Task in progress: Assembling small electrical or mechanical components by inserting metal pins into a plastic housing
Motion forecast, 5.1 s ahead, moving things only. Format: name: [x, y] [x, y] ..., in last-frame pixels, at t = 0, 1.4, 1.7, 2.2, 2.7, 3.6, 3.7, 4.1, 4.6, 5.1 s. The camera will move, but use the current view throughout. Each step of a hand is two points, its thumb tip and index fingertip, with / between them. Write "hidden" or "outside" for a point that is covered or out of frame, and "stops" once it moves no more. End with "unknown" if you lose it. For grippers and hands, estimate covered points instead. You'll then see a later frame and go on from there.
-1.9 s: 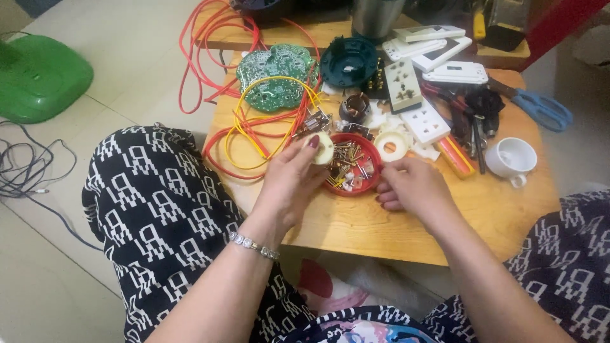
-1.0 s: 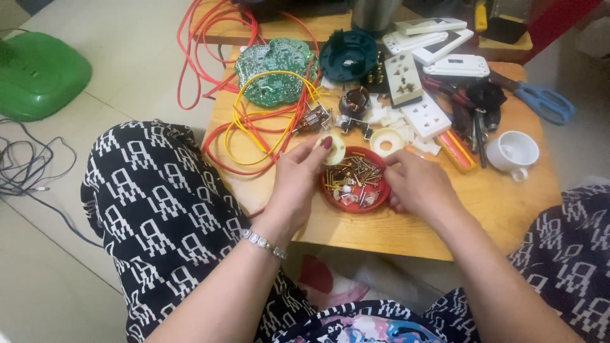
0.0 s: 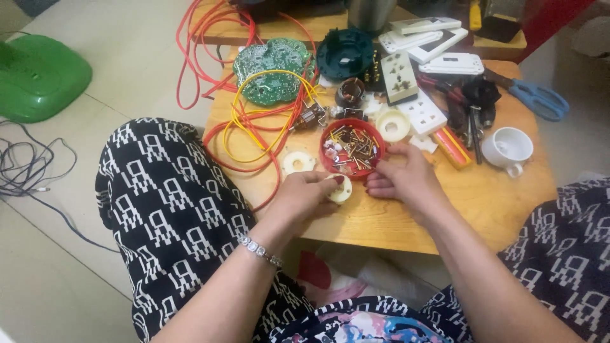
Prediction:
round cream plastic socket housing: [338, 189] [341, 165] [343, 170] [346, 194] [342, 188] [343, 178] [343, 177] [344, 172] [344, 171] [350, 165]
left hand: [337, 184]/[333, 181] [339, 161]/[335, 160] [341, 166]/[337, 163] [343, 193]/[346, 183] [340, 186]/[338, 182] [352, 178]/[346, 165] [349, 179]/[344, 164] [349, 171]/[345, 159] [347, 173]/[346, 160] [348, 172]/[339, 160]
right hand: [379, 163]/[391, 150] [352, 174]/[352, 171] [356, 176]/[356, 178] [358, 199]/[357, 198] [368, 171]/[365, 166] [355, 177]/[350, 167] [356, 182]/[354, 167] [354, 179]/[353, 160] [353, 176]/[353, 165] [361, 166]/[359, 160]

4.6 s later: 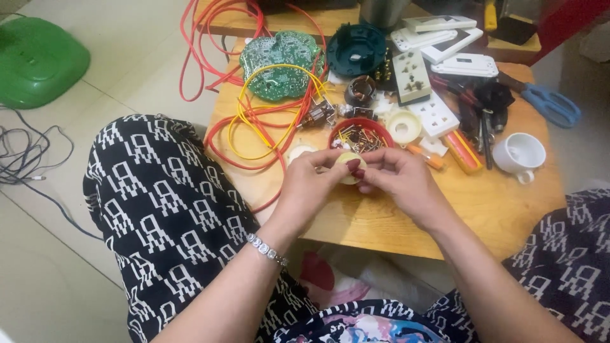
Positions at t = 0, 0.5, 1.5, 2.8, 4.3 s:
round cream plastic socket housing: [350, 168] [356, 161] [364, 160] [360, 159] [358, 152]
left hand: [354, 169]/[352, 156] [354, 168]/[344, 156] [352, 172]/[363, 147] [363, 168]/[362, 149] [360, 162]/[352, 134]
right hand: [360, 173]/[359, 161] [367, 162]/[364, 156] [368, 170]/[371, 150] [361, 174]/[364, 152] [371, 152]/[373, 141]

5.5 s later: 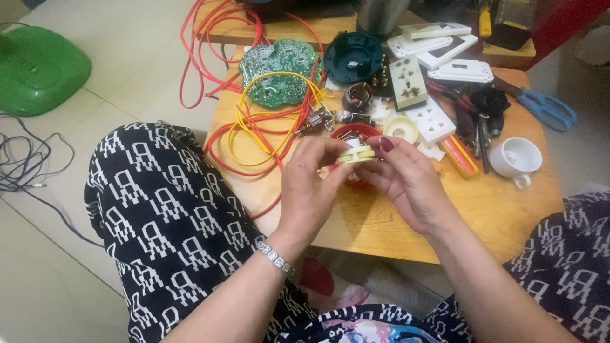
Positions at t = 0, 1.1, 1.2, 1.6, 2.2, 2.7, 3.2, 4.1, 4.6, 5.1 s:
round cream plastic socket housing: [356, 154] [358, 153] [359, 152] [359, 152] [360, 155] [361, 179] [346, 163] [357, 167] [356, 169] [349, 165]
left hand: [355, 169]/[348, 151] [358, 162]/[348, 144] [361, 162]/[350, 143] [355, 164]/[348, 145] [360, 168]/[347, 150] [361, 185]/[357, 168] [347, 163]/[340, 163] [357, 166]/[349, 154] [357, 167]/[348, 162] [343, 160]/[342, 167]
right hand: [383, 141]/[370, 136] [363, 162]/[366, 142] [365, 161]/[369, 141] [368, 162]/[372, 141] [368, 161]/[368, 143] [368, 172]/[366, 166] [371, 161]/[360, 162] [366, 169]/[364, 153] [366, 170]/[366, 155] [365, 157]/[356, 159]

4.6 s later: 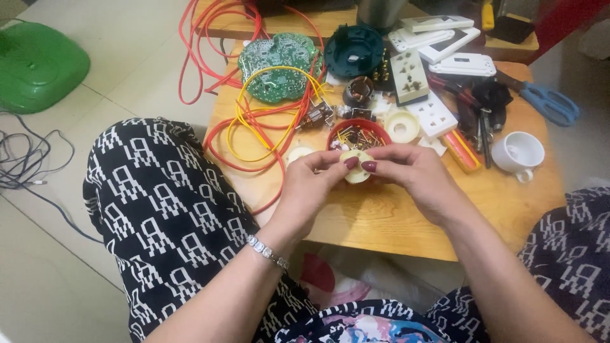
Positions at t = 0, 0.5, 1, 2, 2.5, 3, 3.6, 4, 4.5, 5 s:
round cream plastic socket housing: [356, 166] [349, 162] [360, 153] [358, 157] [361, 157] [365, 160] [365, 168] [359, 163] [358, 165] [356, 158]
left hand: [357, 163]/[348, 159] [343, 157]/[342, 164] [345, 151]/[357, 166] [353, 150]/[347, 148] [357, 155]/[349, 150] [352, 153]/[349, 147] [355, 161]/[350, 153] [344, 156]/[344, 162] [350, 156]/[349, 162] [351, 159]/[349, 140]
right hand: [366, 167]/[366, 152] [365, 154]/[356, 156] [379, 141]/[370, 155] [362, 157]/[361, 141] [365, 157]/[363, 143] [377, 154]/[377, 151] [374, 160]/[366, 151] [380, 146]/[366, 145] [373, 152]/[366, 152] [374, 154]/[368, 145]

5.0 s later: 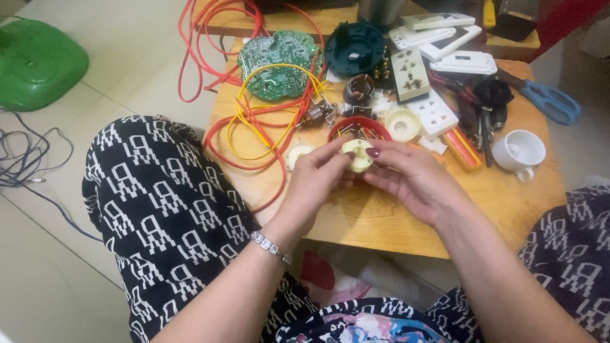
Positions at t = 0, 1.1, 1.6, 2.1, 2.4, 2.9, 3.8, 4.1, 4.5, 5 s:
round cream plastic socket housing: [357, 155] [365, 150] [361, 149] [369, 154] [381, 147] [384, 152] [363, 157] [360, 154] [359, 154] [355, 152]
left hand: [352, 157]/[350, 137] [360, 157]/[351, 142] [355, 152]/[346, 144] [363, 161]/[353, 154] [346, 139]/[352, 146] [334, 139]/[344, 148] [365, 163]/[353, 153] [364, 159]/[352, 146] [362, 161]/[348, 149] [364, 157]/[347, 143]
right hand: [375, 151]/[369, 142] [374, 151]/[372, 138] [367, 152]/[364, 138] [371, 151]/[362, 146] [392, 137]/[379, 142] [398, 139]/[383, 145] [370, 144]/[362, 147] [386, 127]/[359, 140] [368, 147]/[361, 137] [370, 145]/[362, 136]

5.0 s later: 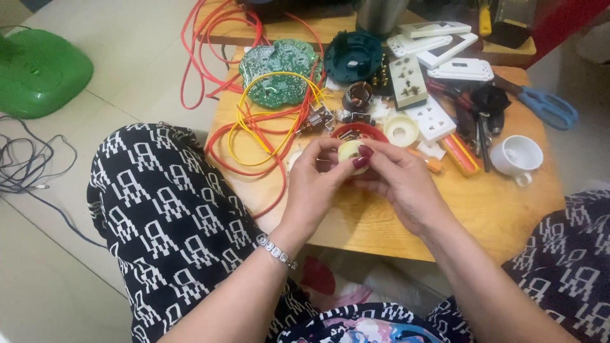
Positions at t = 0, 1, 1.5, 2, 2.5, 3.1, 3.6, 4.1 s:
left hand: [363, 161]/[346, 147] [359, 154]/[345, 138] [360, 166]/[353, 143] [353, 162]/[349, 140] [358, 172]/[362, 154] [352, 169]/[353, 153] [358, 161]/[349, 146] [357, 163]/[344, 148]
right hand: [368, 150]/[360, 140] [385, 131]/[362, 133] [380, 135]/[365, 135] [379, 142]/[368, 133] [369, 145]/[364, 132] [358, 156]/[359, 128] [380, 141]/[364, 138] [381, 136]/[358, 147]

